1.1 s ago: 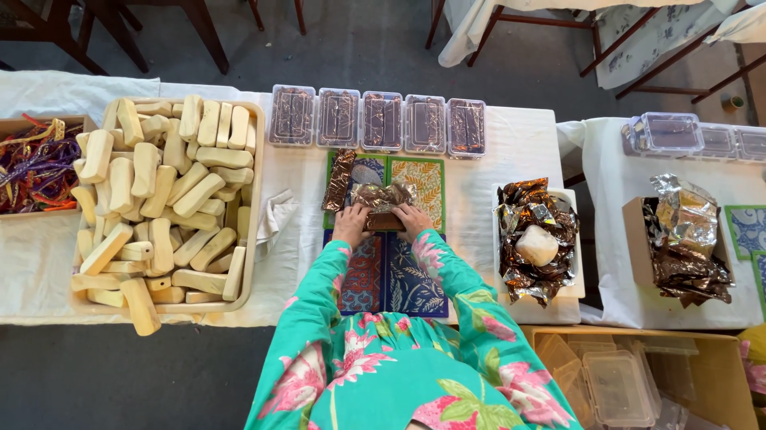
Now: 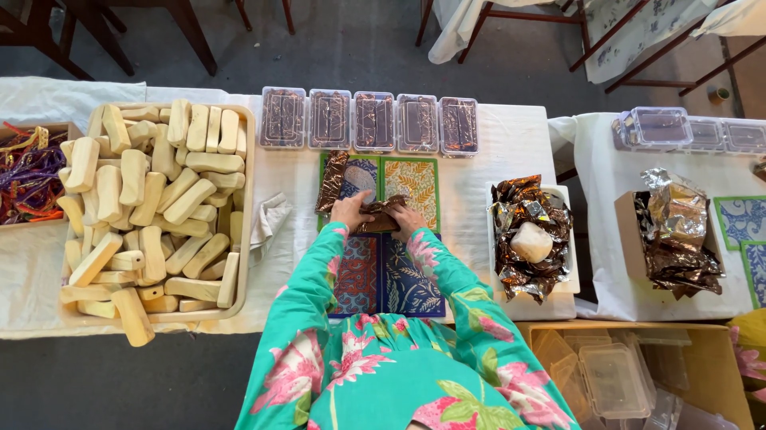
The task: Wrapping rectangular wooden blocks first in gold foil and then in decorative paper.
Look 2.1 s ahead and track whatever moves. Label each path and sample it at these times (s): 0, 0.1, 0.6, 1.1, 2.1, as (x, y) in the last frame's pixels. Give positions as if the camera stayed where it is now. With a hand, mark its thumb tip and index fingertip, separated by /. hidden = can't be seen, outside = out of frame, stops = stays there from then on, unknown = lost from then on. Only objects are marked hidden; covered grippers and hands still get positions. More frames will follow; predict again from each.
left hand: (375, 217)/(371, 193) (373, 219)/(369, 207) (371, 218)/(370, 192) (371, 217)/(370, 206) (348, 225)/(356, 214)
right hand: (394, 235)/(384, 208) (393, 234)/(385, 208) (394, 234)/(389, 203) (399, 216)/(399, 187) (395, 219)/(389, 212)

